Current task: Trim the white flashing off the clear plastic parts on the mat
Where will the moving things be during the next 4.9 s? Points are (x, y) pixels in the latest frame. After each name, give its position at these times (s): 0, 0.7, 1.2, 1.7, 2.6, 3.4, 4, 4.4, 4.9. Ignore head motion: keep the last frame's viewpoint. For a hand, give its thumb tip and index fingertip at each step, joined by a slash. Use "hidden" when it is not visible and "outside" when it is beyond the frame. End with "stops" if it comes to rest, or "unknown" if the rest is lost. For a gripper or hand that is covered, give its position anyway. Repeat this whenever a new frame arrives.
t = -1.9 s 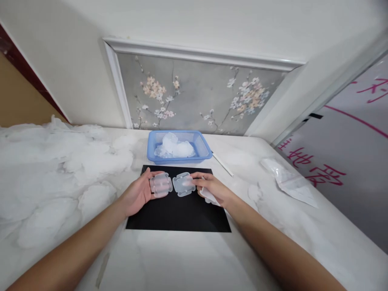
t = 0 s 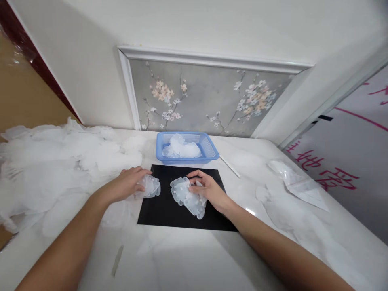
bunch of clear plastic parts: (192, 200) (175, 185) (191, 184) (199, 195) (198, 176) (197, 199) (207, 201) (210, 195) (205, 194)
clear plastic part with tabs: (149, 187) (159, 195) (166, 188) (172, 193) (166, 190) (164, 185) (170, 192) (165, 182) (168, 185)
left hand: (149, 187)/(155, 176) (172, 190)/(171, 182) (169, 181)/(169, 175) (178, 187)/(172, 183) (168, 180)/(173, 177) (170, 179)/(170, 173) (174, 185)/(178, 177) (165, 172)/(168, 172) (163, 168)/(169, 173)
right hand: (188, 188)/(189, 178) (174, 181)/(171, 174) (197, 181)/(192, 179) (194, 181)/(193, 179) (201, 179)/(201, 182) (195, 191)/(193, 182) (191, 185)/(190, 178) (195, 181)/(194, 181) (198, 177)/(198, 184)

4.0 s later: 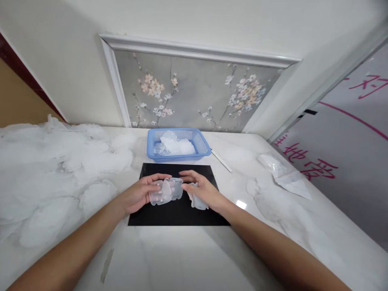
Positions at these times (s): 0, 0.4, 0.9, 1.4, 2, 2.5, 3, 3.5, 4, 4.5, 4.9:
bunch of clear plastic parts: (199, 199) (202, 192) (197, 192) (202, 202) (182, 198) (172, 202) (170, 145) hidden hidden hidden hidden
clear plastic part with tabs: (160, 192) (155, 182) (158, 185) (164, 196) (164, 196) (154, 209) hidden hidden hidden hidden hidden
bunch of clear plastic parts: hidden hidden hidden hidden (99, 216) (89, 223) (141, 199) (146, 189) (162, 188) (152, 189) (142, 178)
clear plastic part with tabs: hidden hidden hidden hidden hidden hidden hidden (165, 190) (165, 188) (160, 179) (160, 180)
left hand: (165, 185)/(169, 175) (155, 171)/(159, 171) (154, 168)/(160, 173) (145, 185)/(157, 171) (97, 212)/(115, 195) (116, 204)/(121, 195) (161, 187)/(157, 177) (157, 183)/(156, 171) (162, 188)/(163, 184) (158, 174)/(158, 176) (158, 177)/(160, 175)
right hand: (182, 183)/(182, 176) (186, 179)/(186, 179) (189, 175)/(189, 182) (184, 182)/(183, 181) (170, 199)/(169, 176) (167, 200)/(163, 191) (174, 144)/(174, 143) (182, 179)/(183, 182) (192, 170)/(186, 172) (191, 171)/(188, 173) (189, 177)/(188, 174)

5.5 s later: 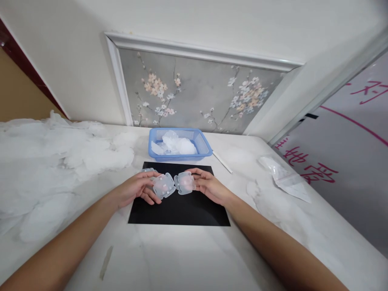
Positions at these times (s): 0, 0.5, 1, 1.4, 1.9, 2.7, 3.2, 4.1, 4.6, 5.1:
bunch of clear plastic parts: (185, 183) (185, 183) (185, 183) (188, 182) (195, 186) (186, 199) (182, 194) (187, 185) (187, 190) (187, 189)
clear plastic part with tabs: (164, 186) (163, 186) (166, 190) (167, 190) (169, 193) (173, 190) (172, 184) (178, 180) (176, 181) (176, 186)
left hand: (158, 184)/(162, 177) (158, 183)/(164, 178) (166, 189)/(169, 171) (158, 191)/(168, 172) (168, 192)/(173, 175) (163, 180)/(176, 194) (172, 194)/(171, 189) outside (175, 193)/(171, 197) (167, 188)/(166, 195)
right hand: (193, 184)/(187, 173) (193, 185)/(187, 172) (191, 181)/(188, 173) (192, 179)/(195, 178) (188, 182)/(188, 178) (179, 187)/(183, 190) (180, 183)/(182, 188) (188, 174)/(186, 176) (188, 177)/(184, 178) (190, 177)/(188, 181)

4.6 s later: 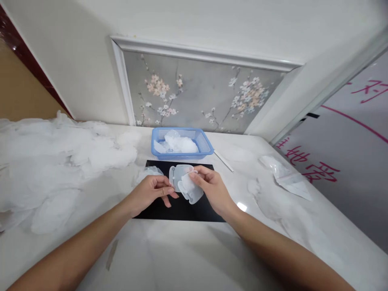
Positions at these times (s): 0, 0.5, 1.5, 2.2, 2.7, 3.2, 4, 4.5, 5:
bunch of clear plastic parts: (150, 175) (150, 175) (157, 177) (168, 182) (163, 173) (165, 175) (166, 177) (171, 184) (155, 180)
bunch of clear plastic parts: (189, 186) (189, 185) (210, 190) (209, 188) (208, 187) (210, 185) (203, 181) (196, 195) (200, 192)
clear plastic part with tabs: (179, 177) (179, 182) (185, 180) (188, 179) (189, 175) (188, 172) (191, 174) hidden hidden
left hand: (178, 189)/(174, 192) (170, 184)/(169, 191) (162, 171)/(156, 171) (160, 164)/(170, 172) (162, 173)/(166, 168) (161, 171)/(164, 171) (159, 164)/(165, 161) (163, 167)/(174, 167) (157, 184)/(156, 166)
right hand: (190, 173)/(187, 174) (192, 174)/(190, 177) (192, 176)/(190, 174) (192, 172)/(191, 173) (192, 173)/(197, 169) (195, 171)/(192, 170) (193, 168)/(194, 171) (181, 184)/(184, 176) (186, 174)/(197, 180)

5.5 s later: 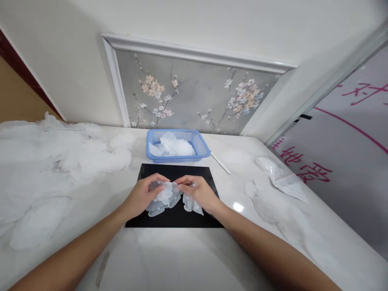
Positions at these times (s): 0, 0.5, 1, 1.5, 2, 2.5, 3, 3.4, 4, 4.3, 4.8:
bunch of clear plastic parts: (162, 198) (158, 193) (158, 193) (158, 194) (165, 194) (158, 194) (157, 192) (156, 190) (157, 190) (161, 190) (172, 192)
bunch of clear plastic parts: (193, 202) (200, 196) (201, 196) (241, 179) (195, 201) (198, 197) (202, 198) (202, 196) (199, 195) (200, 203) (193, 204)
left hand: (165, 187)/(169, 184) (134, 165)/(135, 158) (129, 161)/(122, 152) (158, 191)/(151, 183) (165, 194)/(168, 175) (159, 183)/(160, 174) (157, 178)/(159, 176) (158, 182)/(157, 175) (154, 178)/(156, 174) (157, 179)/(160, 174) (167, 189)/(169, 175)
right hand: (176, 186)/(175, 184) (185, 178)/(184, 176) (186, 179)/(185, 177) (234, 151)/(239, 150) (179, 188)/(177, 177) (181, 182)/(178, 179) (190, 183)/(182, 186) (186, 182)/(186, 178) (186, 179)/(186, 180) (179, 189)/(177, 182) (181, 188)/(177, 187)

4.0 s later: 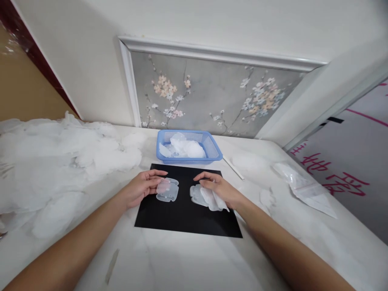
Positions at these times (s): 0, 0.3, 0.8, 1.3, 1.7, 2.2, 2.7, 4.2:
bunch of clear plastic parts: (167, 190) (172, 191) (183, 193) (187, 185) hidden hidden hidden hidden
bunch of clear plastic parts: (210, 198) (211, 207) (204, 207) (205, 201) (233, 177) (184, 144) hidden hidden
small stack of clear plastic parts: hidden hidden hidden hidden hidden hidden (114, 163) (156, 211)
left hand: (164, 178)/(166, 174) (168, 179)/(170, 174) (177, 190)/(179, 176) (174, 186)/(174, 178) (156, 167)/(157, 168) (119, 163)/(115, 153) (116, 165)/(115, 161) (173, 175)/(174, 173)
right hand: (197, 181)/(196, 181) (190, 191)/(187, 183) (191, 190)/(188, 189) (199, 180)/(196, 178) (236, 161)/(244, 159) (178, 132)/(182, 136) (118, 174)/(119, 157) (207, 177)/(202, 173)

